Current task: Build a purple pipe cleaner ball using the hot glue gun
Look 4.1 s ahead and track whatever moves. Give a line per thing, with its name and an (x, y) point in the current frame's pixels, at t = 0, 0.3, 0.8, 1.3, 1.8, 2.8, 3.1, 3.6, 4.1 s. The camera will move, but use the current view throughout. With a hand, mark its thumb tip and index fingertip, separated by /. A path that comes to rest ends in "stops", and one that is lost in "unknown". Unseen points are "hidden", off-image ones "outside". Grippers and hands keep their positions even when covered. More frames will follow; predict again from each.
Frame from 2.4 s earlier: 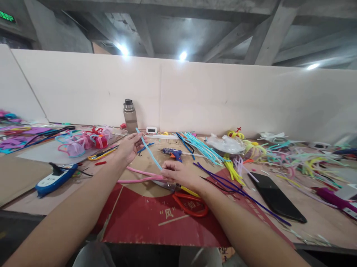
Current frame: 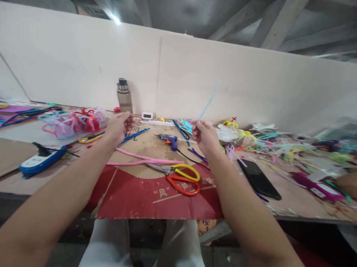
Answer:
light blue pipe cleaner: (207, 107) (204, 122) (199, 130) hidden hidden hidden hidden hidden hidden
bunch of pink pipe cleaners: (142, 160) (142, 160) (147, 160) (146, 156) (152, 138) (155, 144) (155, 144) (156, 144) (155, 138)
left hand: (131, 113)/(132, 117) (154, 132)/(152, 136) (149, 165)/(150, 160) (145, 159)/(142, 157) (161, 139)/(158, 143) (164, 139)/(161, 146) (164, 139)/(161, 147) (166, 140)/(162, 149) (162, 135)/(158, 140)
right hand: (195, 121)/(196, 124) (207, 129)/(204, 132) (206, 132)/(210, 129) (193, 129)/(191, 130) (166, 136)/(164, 137) (177, 127)/(170, 135) (179, 127)/(172, 131) (178, 128)/(173, 130) (182, 127)/(178, 132)

